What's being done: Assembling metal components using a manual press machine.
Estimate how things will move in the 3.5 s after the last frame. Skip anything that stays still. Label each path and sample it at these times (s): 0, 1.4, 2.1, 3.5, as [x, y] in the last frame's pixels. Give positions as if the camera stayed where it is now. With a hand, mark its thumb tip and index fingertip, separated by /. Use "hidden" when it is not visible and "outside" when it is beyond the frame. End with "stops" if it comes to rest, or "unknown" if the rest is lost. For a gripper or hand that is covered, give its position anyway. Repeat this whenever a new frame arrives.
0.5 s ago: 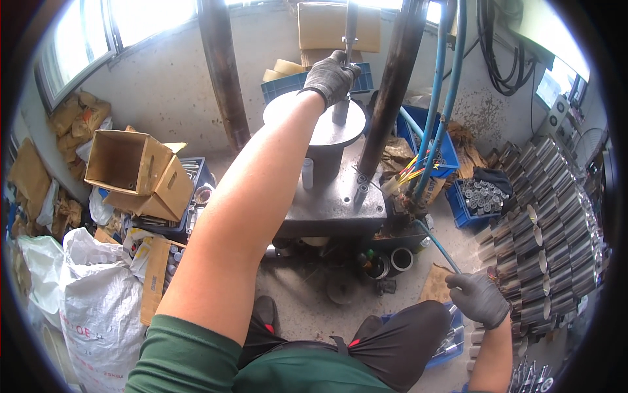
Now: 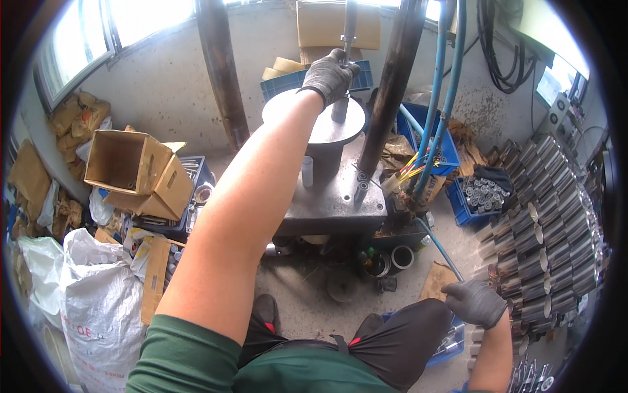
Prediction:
steel shaft assembly with collar: [347, 56] [346, 55] [332, 123] [330, 282]
blue press lever with knob: [443, 253] [457, 196] [457, 209] [457, 245]
left hand: [359, 67]/[346, 62] [356, 77]/[343, 63] [362, 171]/[351, 137] [338, 291]/[332, 284]
right hand: [450, 301]/[448, 292] [488, 138]/[485, 131] [493, 161]/[490, 155] [348, 283]/[343, 279]

